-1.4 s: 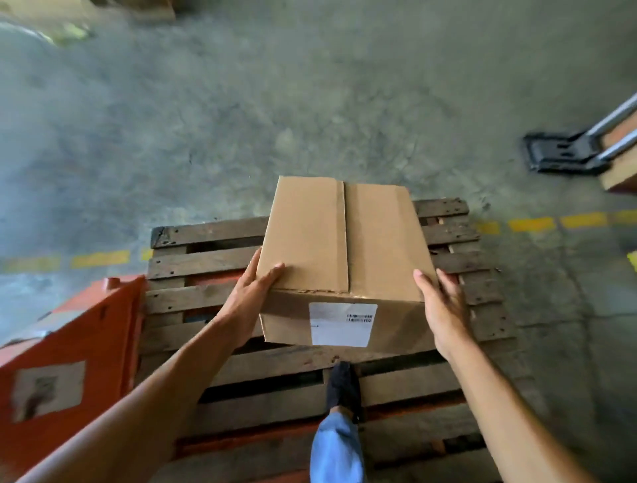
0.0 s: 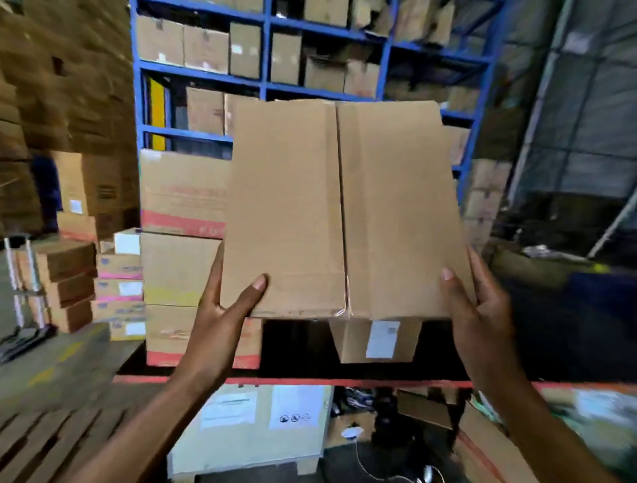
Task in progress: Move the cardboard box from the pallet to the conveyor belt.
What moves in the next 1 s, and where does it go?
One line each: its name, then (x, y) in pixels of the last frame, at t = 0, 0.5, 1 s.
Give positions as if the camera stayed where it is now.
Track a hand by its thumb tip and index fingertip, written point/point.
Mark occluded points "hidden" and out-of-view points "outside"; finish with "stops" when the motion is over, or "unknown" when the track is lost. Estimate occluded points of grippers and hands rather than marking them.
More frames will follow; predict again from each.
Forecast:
brown cardboard box with white label: (342, 211) (413, 202) (400, 206)
left hand: (272, 279)/(239, 232) (366, 219)/(348, 192) (372, 193)/(359, 183)
right hand: (443, 270)/(453, 236) (473, 213)/(480, 198) (441, 200)/(440, 199)

